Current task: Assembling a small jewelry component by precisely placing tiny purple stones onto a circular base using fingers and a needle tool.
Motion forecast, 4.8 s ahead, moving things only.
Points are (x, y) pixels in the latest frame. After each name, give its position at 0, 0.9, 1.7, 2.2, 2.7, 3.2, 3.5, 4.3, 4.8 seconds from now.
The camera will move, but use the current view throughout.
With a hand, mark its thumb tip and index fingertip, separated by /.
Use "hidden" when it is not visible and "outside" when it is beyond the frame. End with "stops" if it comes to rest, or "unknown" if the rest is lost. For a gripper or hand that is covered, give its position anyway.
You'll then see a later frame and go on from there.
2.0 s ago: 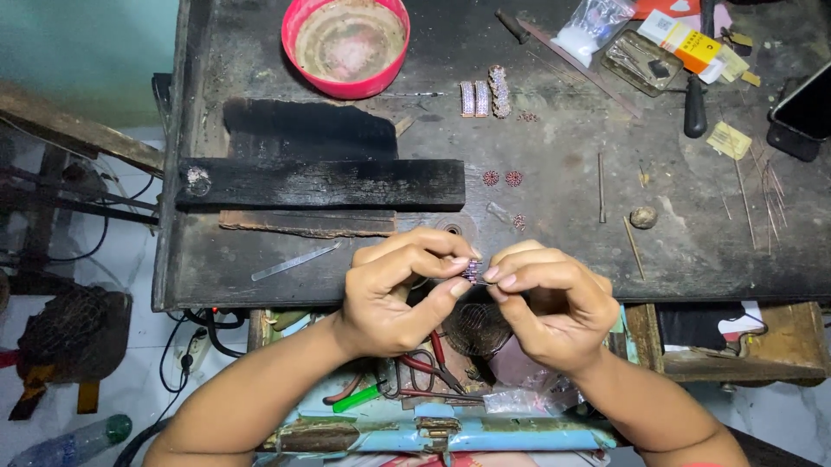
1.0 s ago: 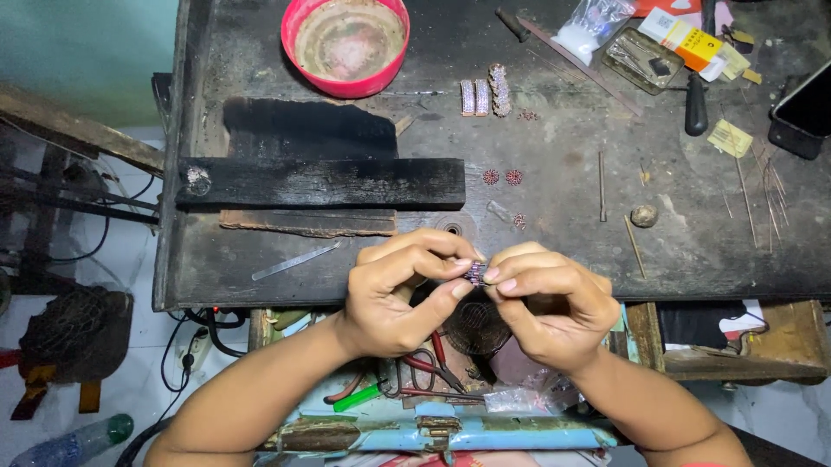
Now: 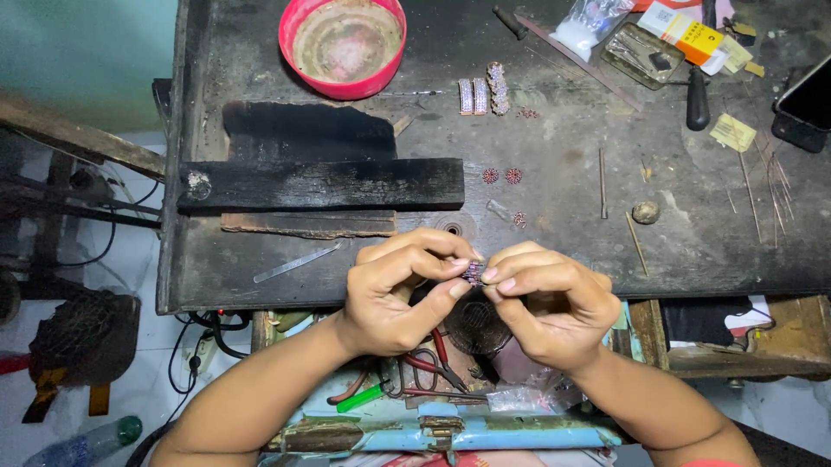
round purple-stoned jewelry component: (474, 272) (472, 267) (472, 267) (473, 269) (473, 269) (473, 268) (472, 266) (446, 227) (445, 228)
left hand: (471, 279)/(469, 276) (467, 272)/(467, 272) (467, 272)/(465, 275) (468, 271)/(463, 278) (469, 271)/(463, 280) (466, 270)/(462, 280) (466, 269)/(461, 279) (436, 231)/(431, 241) (434, 232)/(430, 236)
right hand: (481, 284)/(499, 292) (482, 280)/(490, 279) (491, 275)/(497, 271) (491, 278)/(502, 276) (488, 278)/(499, 276) (486, 276)/(498, 274) (484, 275)/(496, 272) (511, 265)/(510, 256) (497, 251)/(497, 247)

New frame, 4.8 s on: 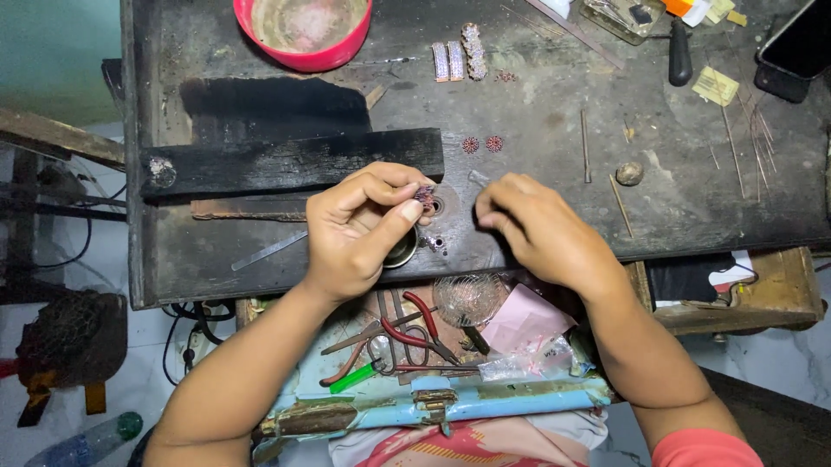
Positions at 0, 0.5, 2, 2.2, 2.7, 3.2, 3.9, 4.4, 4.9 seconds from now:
round purple-stoned jewelry component: (425, 198) (436, 201) (440, 205) (449, 214) (457, 219) (455, 218) (456, 215) stops
left hand: (413, 203)/(409, 209) (420, 209)/(417, 210) (430, 212)/(426, 214) (437, 218)/(430, 220) (451, 225)/(443, 226) (454, 224)/(446, 223) (453, 223)/(446, 223) (453, 221)/(447, 220) (451, 219)/(445, 216)
right hand: (482, 221)/(482, 217) (463, 212)/(466, 213) (478, 209)/(472, 214) (477, 214)/(471, 218) (474, 220)/(485, 218) (470, 218)/(486, 221) (475, 215)/(489, 221) (473, 212)/(484, 219) (462, 214)/(464, 218)

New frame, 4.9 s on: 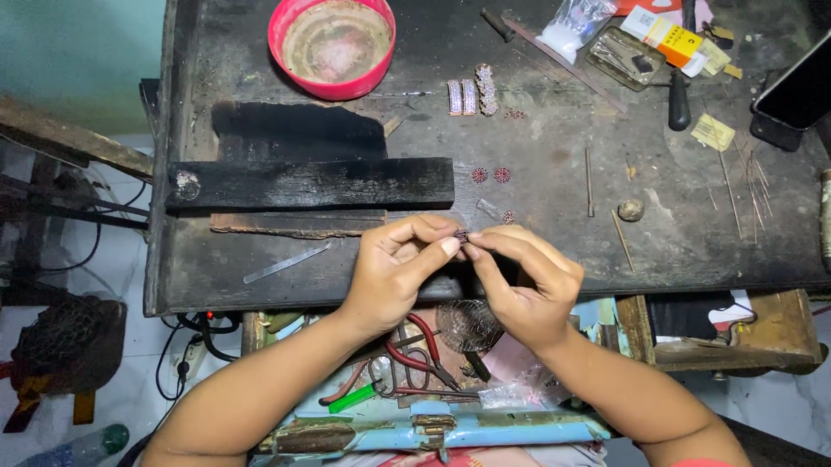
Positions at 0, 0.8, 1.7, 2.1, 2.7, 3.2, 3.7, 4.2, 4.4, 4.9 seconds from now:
round purple-stoned jewelry component: (461, 237) (460, 235) (460, 234) (459, 233) (461, 235) (461, 235) (459, 234) (460, 235) (462, 234) (498, 248)
left hand: (460, 244)/(454, 241) (457, 240)/(446, 241) (458, 241)/(449, 240) (459, 239)/(449, 238) (457, 241)/(446, 240) (456, 242)/(447, 241) (456, 242)/(447, 243) (455, 243)/(445, 246) (459, 246)/(449, 247) (485, 253)/(484, 250)
right hand: (471, 240)/(473, 244) (465, 245)/(469, 251) (464, 245)/(467, 255) (465, 243)/(471, 241) (463, 243)/(468, 248) (465, 245)/(469, 250) (466, 244)/(470, 250) (466, 244)/(470, 251) (467, 247)/(472, 253) (485, 256)/(504, 227)

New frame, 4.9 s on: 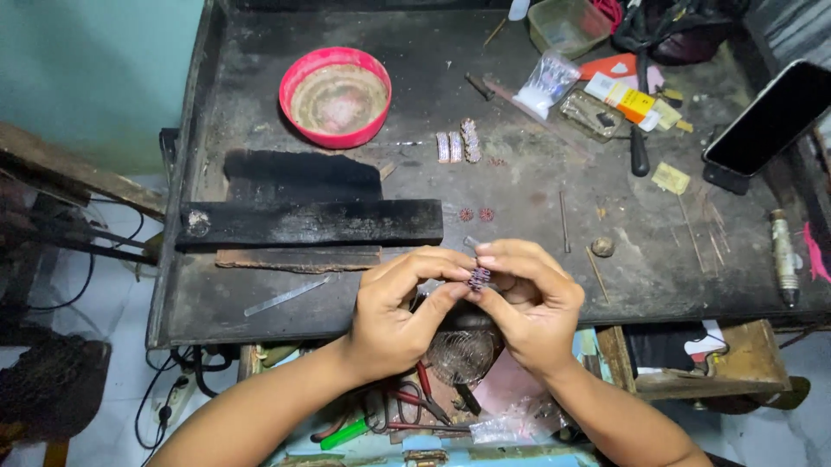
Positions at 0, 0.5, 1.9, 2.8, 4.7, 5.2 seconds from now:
round purple-stoned jewelry component: (479, 278) (486, 277) (478, 287) (475, 285) (492, 256) (490, 261)
left hand: (467, 281)/(466, 278) (470, 288)/(475, 262) (462, 291)/(462, 280) (455, 280)/(460, 273) outside/(511, 407) unknown
right hand: (469, 285)/(485, 260) (480, 280)/(503, 272) (475, 288)/(496, 286) (481, 292)/(494, 286) (498, 256)/(526, 252) (490, 259)/(525, 253)

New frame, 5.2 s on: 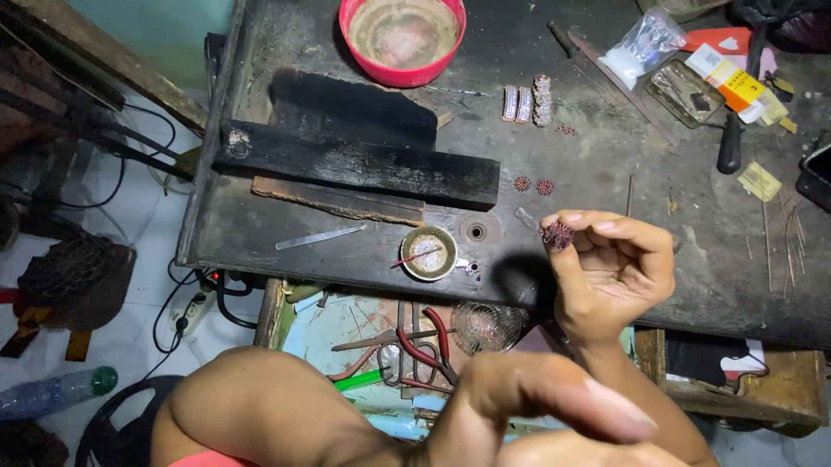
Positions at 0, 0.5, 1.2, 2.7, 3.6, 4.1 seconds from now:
round purple-stoned jewelry component: (557, 235) (567, 236) (549, 254) (538, 262) (555, 257) (545, 259)
right hand: (558, 233)/(602, 233) (568, 236)/(609, 236) (546, 262)/(565, 257) (538, 266)/(553, 263) (551, 253)/(578, 258) (550, 263)/(566, 259)

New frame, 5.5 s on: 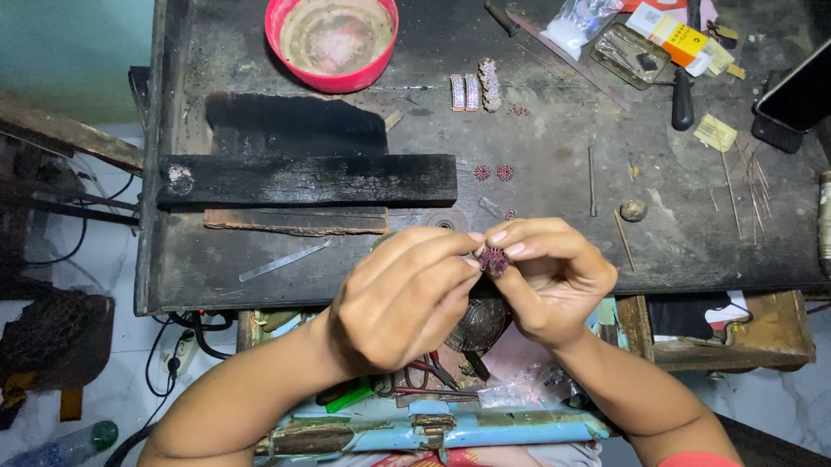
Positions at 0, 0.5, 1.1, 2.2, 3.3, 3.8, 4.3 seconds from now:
round purple-stoned jewelry component: (493, 259) (514, 255) (538, 257) (590, 267) (552, 251) (537, 245) (517, 222)
small round metal cup: (402, 256) (402, 256) (402, 256) (418, 264) stops
left hand: (465, 287)/(470, 266) (469, 270)/(469, 254) (470, 253)/(465, 233) (434, 289)/(413, 234) (382, 287)/(383, 277) stops
right hand: (498, 262)/(513, 256) (512, 250)/(536, 250) (537, 251)/(564, 249) (569, 257)/(619, 261) (558, 260)/(599, 248) (543, 252)/(592, 252) (522, 229)/(574, 219)

